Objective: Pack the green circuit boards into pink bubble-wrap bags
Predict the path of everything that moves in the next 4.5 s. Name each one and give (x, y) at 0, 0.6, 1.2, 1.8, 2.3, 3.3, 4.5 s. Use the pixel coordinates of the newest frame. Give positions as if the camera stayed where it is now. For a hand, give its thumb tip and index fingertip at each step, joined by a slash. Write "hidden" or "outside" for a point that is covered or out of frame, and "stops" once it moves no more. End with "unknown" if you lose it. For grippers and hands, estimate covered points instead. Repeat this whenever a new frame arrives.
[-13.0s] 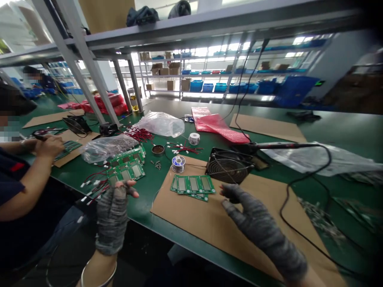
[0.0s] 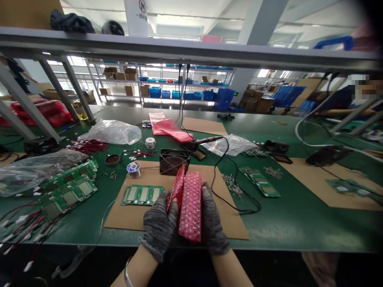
pink bubble-wrap sheet: (189, 205) (174, 206) (171, 204) (162, 204) (170, 204) (157, 203) (156, 204)
green circuit board panel: hidden hidden hidden (162, 204) (162, 204) (162, 204) (114, 199)
green circuit board panel: hidden (181, 210) (183, 210) (184, 210) (188, 207) (155, 203) (154, 201)
left hand: (175, 200)/(171, 193) (143, 197)/(141, 192) (148, 205)/(138, 194) (111, 201)/(104, 200) (154, 225)/(159, 209) (14, 204)/outside (120, 206)/(113, 202)
right hand: (205, 191)/(198, 183) (209, 206)/(213, 191) (204, 210)/(204, 201) (199, 211)/(199, 200) (199, 211)/(203, 192) (160, 204)/(162, 191) (150, 223)/(151, 200)

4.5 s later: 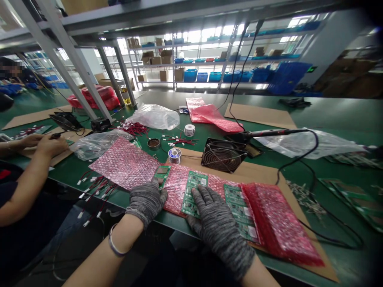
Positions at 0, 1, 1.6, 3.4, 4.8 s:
green circuit board panel: (159, 182) (159, 181) (157, 178) (158, 177) (122, 163)
left hand: (163, 189)/(156, 184) (165, 189)/(157, 173) (160, 186)/(156, 180) (164, 185)/(157, 170) (116, 161)/(116, 160)
right hand: (193, 215)/(193, 191) (180, 205)/(182, 186) (169, 203)/(167, 188) (170, 201)/(172, 181) (167, 197)/(167, 184)

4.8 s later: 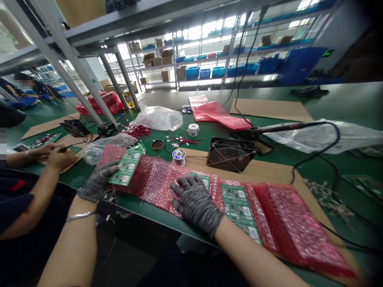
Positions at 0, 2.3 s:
green circuit board panel: (126, 168) (178, 192)
left hand: (120, 166)/(121, 164) (152, 178)/(154, 180)
right hand: (173, 199)/(173, 186) (217, 209)/(210, 180)

